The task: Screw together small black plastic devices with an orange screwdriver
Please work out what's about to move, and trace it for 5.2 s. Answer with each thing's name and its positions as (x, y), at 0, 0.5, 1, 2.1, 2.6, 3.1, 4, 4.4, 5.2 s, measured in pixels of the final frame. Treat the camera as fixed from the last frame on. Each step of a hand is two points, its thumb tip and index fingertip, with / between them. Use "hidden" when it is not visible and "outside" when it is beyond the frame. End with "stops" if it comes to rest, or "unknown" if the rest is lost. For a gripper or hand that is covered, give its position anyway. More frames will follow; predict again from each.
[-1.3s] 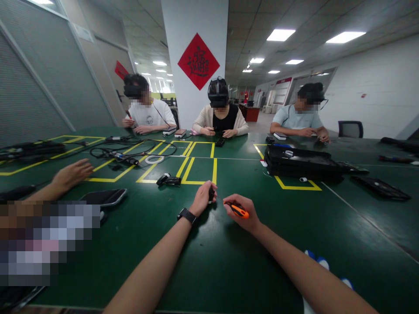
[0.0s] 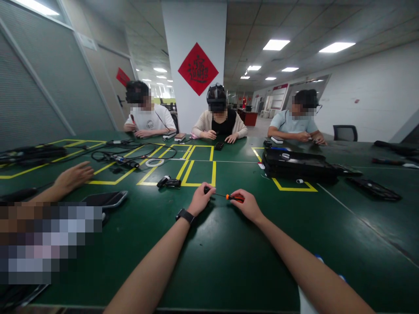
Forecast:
small black plastic device: (207, 191) (209, 198) (209, 198) (209, 198) (208, 194) (208, 194) (208, 198) stops
left hand: (215, 189)/(213, 191) (211, 185)/(216, 191) (209, 184)/(215, 191) (213, 186)/(215, 191) (218, 193)/(215, 191) (218, 193)/(216, 191) (209, 184)/(215, 190) (209, 184)/(215, 190) (213, 186)/(215, 191)

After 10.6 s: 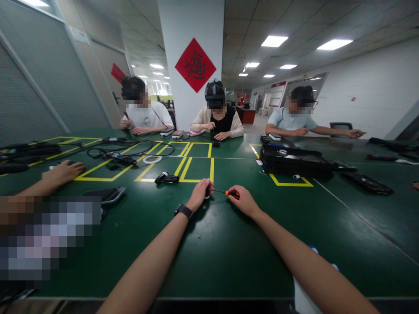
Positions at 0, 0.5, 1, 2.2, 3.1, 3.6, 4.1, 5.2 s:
right hand: (230, 196)/(229, 193) (229, 196)/(228, 193) (230, 194)/(229, 195) (229, 195)/(229, 194) (228, 192)/(229, 188) (222, 200)/(221, 196) stops

